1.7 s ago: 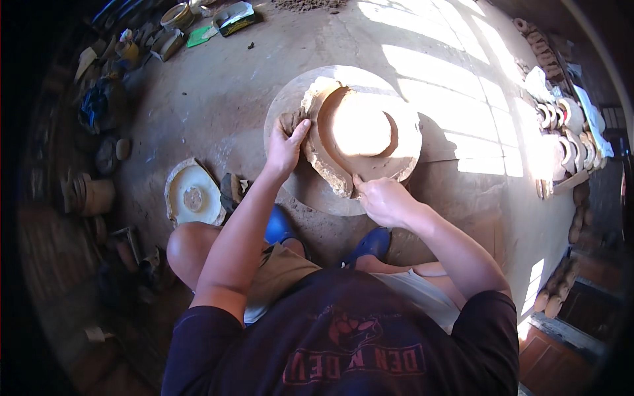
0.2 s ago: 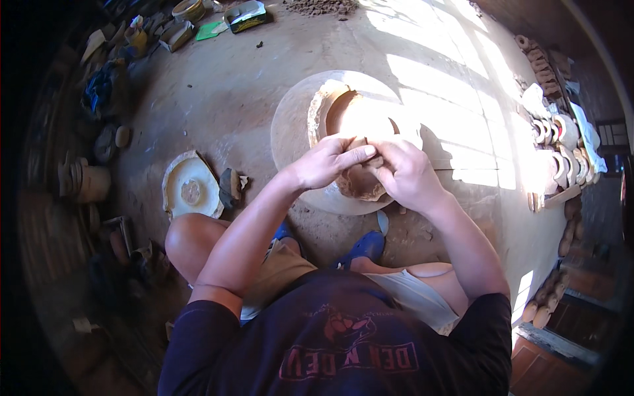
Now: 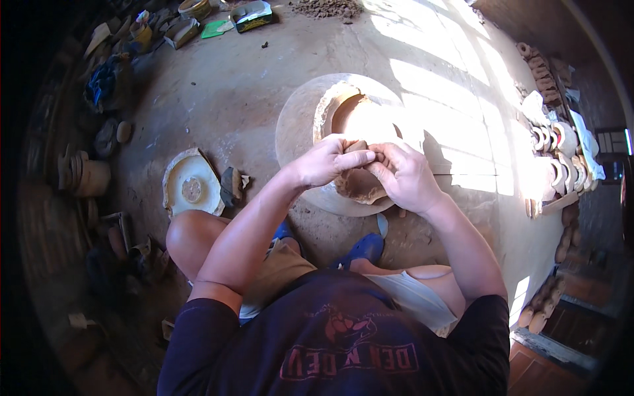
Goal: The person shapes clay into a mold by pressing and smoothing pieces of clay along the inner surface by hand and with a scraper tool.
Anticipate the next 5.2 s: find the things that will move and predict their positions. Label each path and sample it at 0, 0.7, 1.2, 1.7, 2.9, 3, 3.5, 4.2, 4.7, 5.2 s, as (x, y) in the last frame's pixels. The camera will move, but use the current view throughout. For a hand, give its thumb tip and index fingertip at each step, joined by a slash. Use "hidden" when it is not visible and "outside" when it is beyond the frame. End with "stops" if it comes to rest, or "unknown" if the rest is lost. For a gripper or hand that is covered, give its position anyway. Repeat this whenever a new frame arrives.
round plaster mold lined with clay: (365, 127) (366, 139) stops
hand-sized lump of brown clay: (358, 149) (303, 129) (302, 128) (303, 135) (304, 127) (301, 128) (301, 129) (300, 126) (300, 127) (300, 131)
left hand: (372, 156)/(369, 161) (323, 125)/(307, 128) (321, 127)/(310, 126) (322, 135)/(308, 134) (328, 127)/(315, 121) (327, 127)/(313, 123) stops
right hand: (370, 169)/(371, 149) (360, 170)/(357, 161) (360, 187)/(352, 173) (390, 195)/(384, 177) (385, 211)/(380, 183) (387, 217)/(382, 191) (394, 212)/(388, 180) (407, 187)/(391, 172) (393, 211)/(382, 185) (393, 219)/(384, 182)

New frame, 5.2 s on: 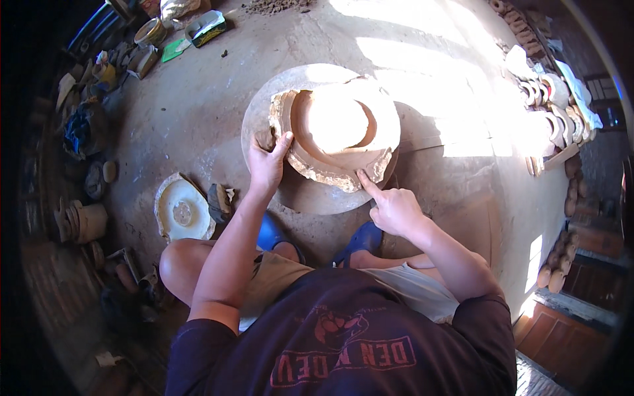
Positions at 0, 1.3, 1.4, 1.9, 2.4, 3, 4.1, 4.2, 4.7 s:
round plaster mold lined with clay: (335, 134) (333, 132) (332, 130) (330, 122) (334, 121) (336, 129) (323, 134) stops
hand-sized lump of brown clay: (265, 139) (266, 144) (269, 149) (293, 170) (296, 165) (273, 136) (334, 201) (332, 204) (331, 225)
left hand: (289, 133)/(278, 129) (289, 139)/(279, 134) (290, 142)/(280, 137) (310, 166)/(300, 164) (310, 162)/(297, 158) (288, 134)/(284, 128) (347, 203)/(349, 206) (347, 206)/(345, 212) (337, 199)/(334, 232)
right hand: (379, 210)/(363, 172) (368, 196)/(358, 162) (361, 191)/(354, 162) (325, 176)/(323, 153) (300, 123)/(299, 117) (309, 146)/(319, 145) (342, 214)/(340, 196) (343, 215)/(340, 197) (332, 234)/(336, 204)

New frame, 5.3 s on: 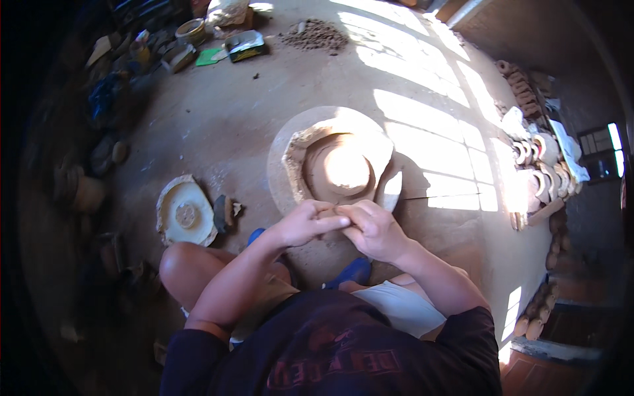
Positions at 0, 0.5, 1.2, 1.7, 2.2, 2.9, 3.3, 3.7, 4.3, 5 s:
hand-sized lump of brown clay: (335, 213) (274, 161) (303, 199) (319, 199) (333, 198) (493, 252) (528, 387) outside hidden hidden
left hand: (345, 219)/(339, 227) (275, 150)/(282, 158) (292, 168)/(326, 201) (316, 181)/(327, 194) (339, 197)/(333, 203) (232, 116)/(251, 116) (321, 92)/(319, 95) (329, 98)/(318, 98) (322, 112)/(310, 111) (316, 121)/(309, 125)
right hand: (342, 230)/(342, 209) (340, 182)/(343, 180) (299, 206)/(310, 186) (320, 206)/(328, 180) (333, 209)/(335, 189) (492, 257)/(489, 254) (524, 388)/(525, 391) outside (395, 395)/outside (403, 390)/(401, 393)

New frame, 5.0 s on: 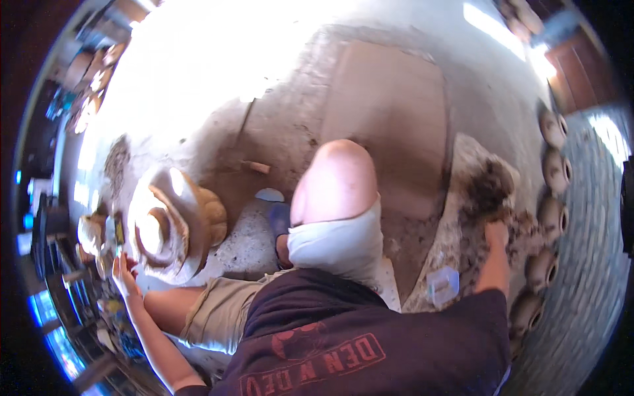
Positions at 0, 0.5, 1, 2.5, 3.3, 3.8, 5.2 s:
hand-sized lump of brown clay: hidden hidden (394, 92) (150, 261) (128, 249) hidden (142, 267)
left hand: (123, 253)/(128, 254) (119, 256)/(126, 255) (129, 194)/(144, 176) (138, 259)/(153, 254) (114, 244)/(121, 217) (123, 271)/(125, 235) (127, 276)/(130, 257)
right hand: (493, 227)/(496, 229) (505, 223)/(508, 226) (399, 77)/(388, 99) (153, 271)/(148, 252) (132, 274)/(119, 234) (122, 283)/(107, 244) (140, 264)/(139, 250)

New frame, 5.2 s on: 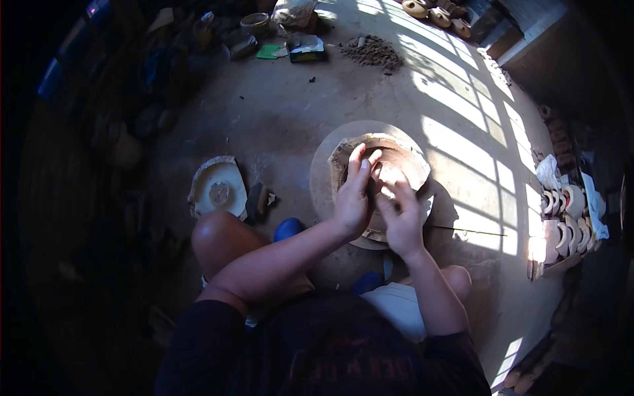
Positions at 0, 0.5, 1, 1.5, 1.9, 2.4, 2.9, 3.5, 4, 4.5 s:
hand-sized lump of brown clay: (372, 188) (346, 169) (327, 157) (327, 159) (328, 160) (329, 161) (328, 161) (317, 152) (323, 164) (321, 152)
left hand: (365, 162)/(373, 152) (340, 149)/(342, 160) (333, 156)/(327, 152) (339, 161)/(326, 155) (340, 162)/(327, 154) (341, 164)/(327, 156) (339, 163)/(326, 156) (328, 154)/(321, 150) (327, 167)/(321, 161) (329, 154)/(325, 149)
right hand: (386, 194)/(389, 180) (372, 184)/(374, 177) (344, 160)/(346, 154) (345, 167)/(348, 164) (349, 169)/(353, 167) (352, 174)/(358, 181) (349, 192)/(353, 194) (365, 190)/(367, 197) (342, 177)/(346, 183) (364, 214)/(367, 210)

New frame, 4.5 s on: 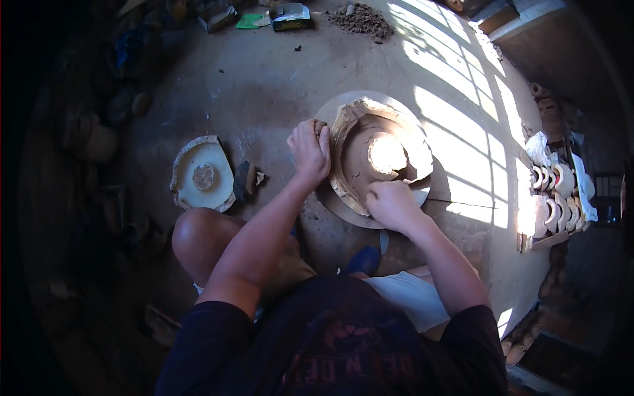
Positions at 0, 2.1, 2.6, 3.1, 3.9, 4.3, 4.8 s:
hand-sized lump of brown clay: (319, 127) (321, 139) (314, 136) (315, 130) (312, 130) (316, 147) (335, 189)
left hand: (330, 129)/(323, 123) (325, 142)/(323, 141) (320, 137)/(319, 136) (320, 131)/(318, 130) (320, 131)/(316, 130) (322, 150)/(319, 147) (343, 189)/(336, 186)
right hand: (370, 195)/(371, 189) (349, 180)/(351, 181) (353, 191)/(355, 186) (359, 200)/(359, 193) (381, 221)/(373, 188) (381, 234)/(375, 198) (377, 228)/(376, 200)

